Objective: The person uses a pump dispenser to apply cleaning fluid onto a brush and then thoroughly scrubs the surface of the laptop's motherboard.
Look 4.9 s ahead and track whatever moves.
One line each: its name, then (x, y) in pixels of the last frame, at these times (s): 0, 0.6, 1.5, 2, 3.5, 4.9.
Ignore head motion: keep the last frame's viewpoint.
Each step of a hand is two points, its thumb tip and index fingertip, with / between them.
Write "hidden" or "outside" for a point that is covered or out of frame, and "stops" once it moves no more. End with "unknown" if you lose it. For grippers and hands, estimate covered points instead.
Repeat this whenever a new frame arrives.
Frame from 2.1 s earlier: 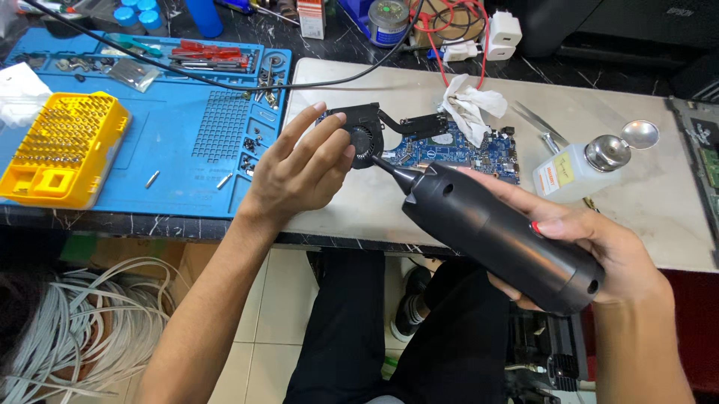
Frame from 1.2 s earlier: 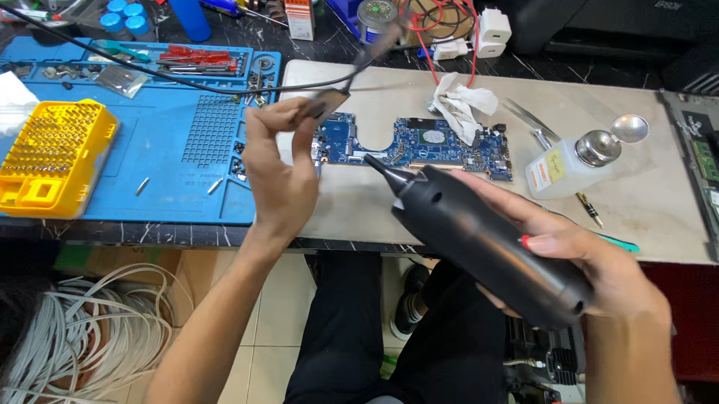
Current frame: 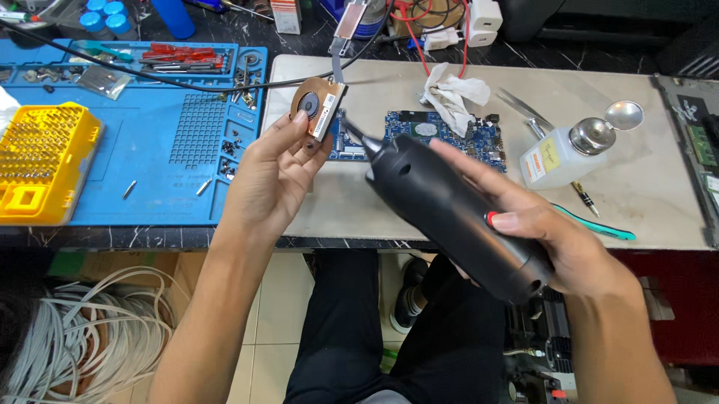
black handheld air blower: (455, 215) (462, 228) (178, 89) (83, 77) (158, 117) (158, 117)
laptop cooling fan with copper heatsink: (319, 108) (325, 108) (63, 185) (37, 214) (385, 123) (333, 80)
crumpled white tissue: (454, 97) (454, 97) (454, 97) (454, 97) (454, 97) (466, 77)
left hand: (306, 120)/(310, 107) (314, 120)/(316, 109) (60, 200)/(51, 186) (33, 230)/(25, 228) (352, 138)/(343, 116) (386, 168)/(381, 132)
right hand: (500, 217)/(436, 147) (501, 227)/(431, 161) (156, 138)/(181, 61) (75, 112)/(93, 39) (417, 135)/(404, 128) (473, 99)/(462, 67)

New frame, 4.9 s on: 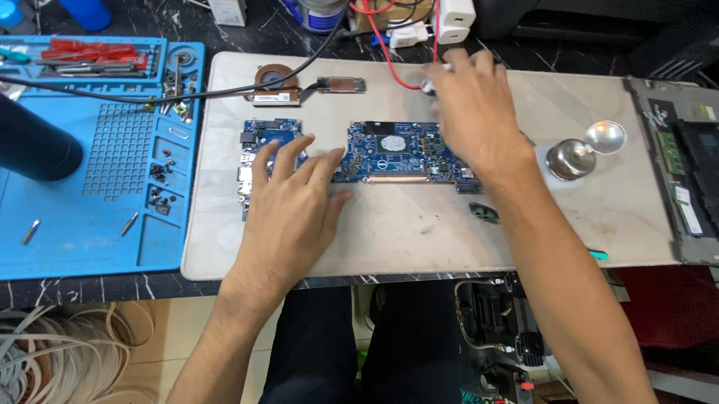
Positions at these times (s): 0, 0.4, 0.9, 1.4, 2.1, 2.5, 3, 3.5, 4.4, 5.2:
blue laptop motherboard: (362, 157) (356, 169) (332, 212) (332, 214) (349, 214) (339, 209) stops
crumpled white tissue: (433, 81) (459, 91) stops
green and black toothbrush: (490, 215) (490, 215) (490, 215) (517, 226) (499, 227) (433, 181) (444, 171) (453, 172) (492, 220) (488, 209)
left hand: (346, 192)/(338, 152) (334, 192)/(333, 153) (300, 240)/(300, 196) (328, 252)/(320, 209) (391, 263)/(357, 183) (387, 268)/(360, 155) (366, 246)/(349, 139) (365, 235)/(354, 142) (361, 247)/(365, 144) (209, 231)/(207, 180)
right hand: (441, 106)/(428, 70) (451, 146)/(446, 113) (463, 226)/(455, 187) (519, 234)/(513, 216) (493, 232)/(493, 211) (419, 181)/(420, 168) (438, 170)/(440, 161) (448, 169)/(453, 163) (469, 208)/(497, 163) (432, 236)/(468, 164)

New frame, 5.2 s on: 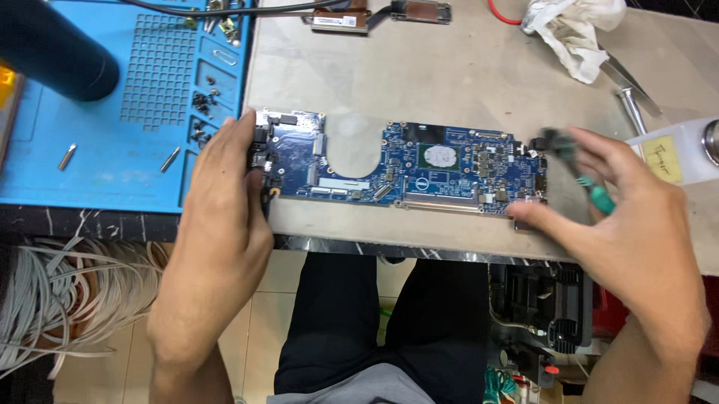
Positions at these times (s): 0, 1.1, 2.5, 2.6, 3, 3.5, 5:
blue laptop motherboard: (399, 166) (427, 93) (420, 156) (419, 157) stops
green and black toothbrush: (593, 189) (702, 177) (629, 243) (626, 244) (618, 242) (623, 229) outside
left hand: (252, 177)/(253, 115) (248, 125)/(198, 42) (285, 189)/(262, 157) (283, 190)/(262, 159) (284, 193)/(255, 157) (309, 198)/(272, 144) (718, 184)/(711, 103)
right hand: (509, 213)/(569, 128) (606, 150)/(652, 105) (553, 222)/(587, 189) (557, 220)/(585, 198) (556, 214)/(584, 186) (550, 211)/(582, 186) outside

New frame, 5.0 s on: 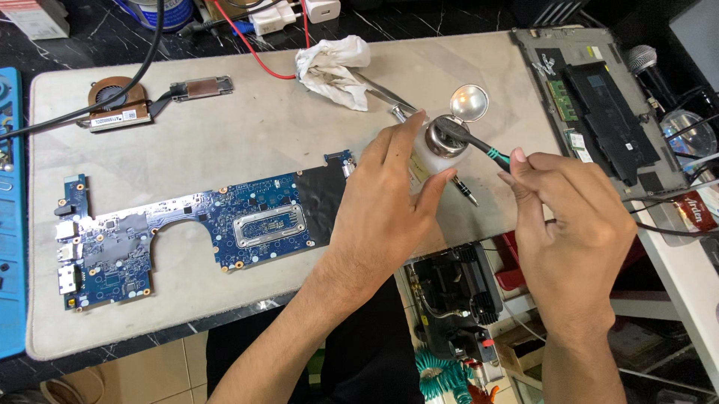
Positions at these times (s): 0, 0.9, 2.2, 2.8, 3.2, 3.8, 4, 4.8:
green and black toothbrush: (502, 160) (510, 158) (506, 163) (509, 164) (507, 165) (523, 165) (520, 165) (387, 225)
left hand: (450, 172)/(420, 114) (449, 174)/(423, 119) (450, 174)/(424, 120) (450, 175)/(425, 120) (451, 177)/(426, 122) (455, 175)/(424, 122) (457, 175)/(425, 122) (295, 282)/(226, 162)
right hand: (516, 162)/(512, 170) (518, 160)/(520, 170) (512, 166)/(516, 183) (517, 168)/(519, 175) (512, 173)/(515, 179) (521, 173)/(529, 166) (520, 174)/(527, 163) (402, 242)/(388, 215)

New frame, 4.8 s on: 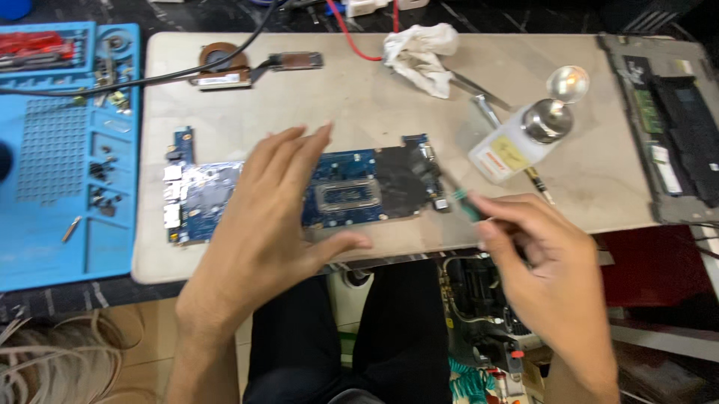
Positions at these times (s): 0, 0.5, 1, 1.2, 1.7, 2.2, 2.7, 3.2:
blue laptop motherboard: (315, 189) (297, 188) stops
green and black toothbrush: (469, 208) (379, 199) (364, 198) (356, 203) (368, 199) (392, 193) (402, 192) (395, 193)
left hand: (377, 248)/(332, 126) (328, 238)/(273, 139) (324, 236)/(275, 142) stops
right hand: (481, 226)/(470, 198) (390, 213)/(385, 193) (404, 224)/(370, 204) (381, 224)/(361, 210) (388, 218)/(375, 207) (404, 211)/(399, 200) (414, 208)/(411, 199) (406, 207)/(403, 201)

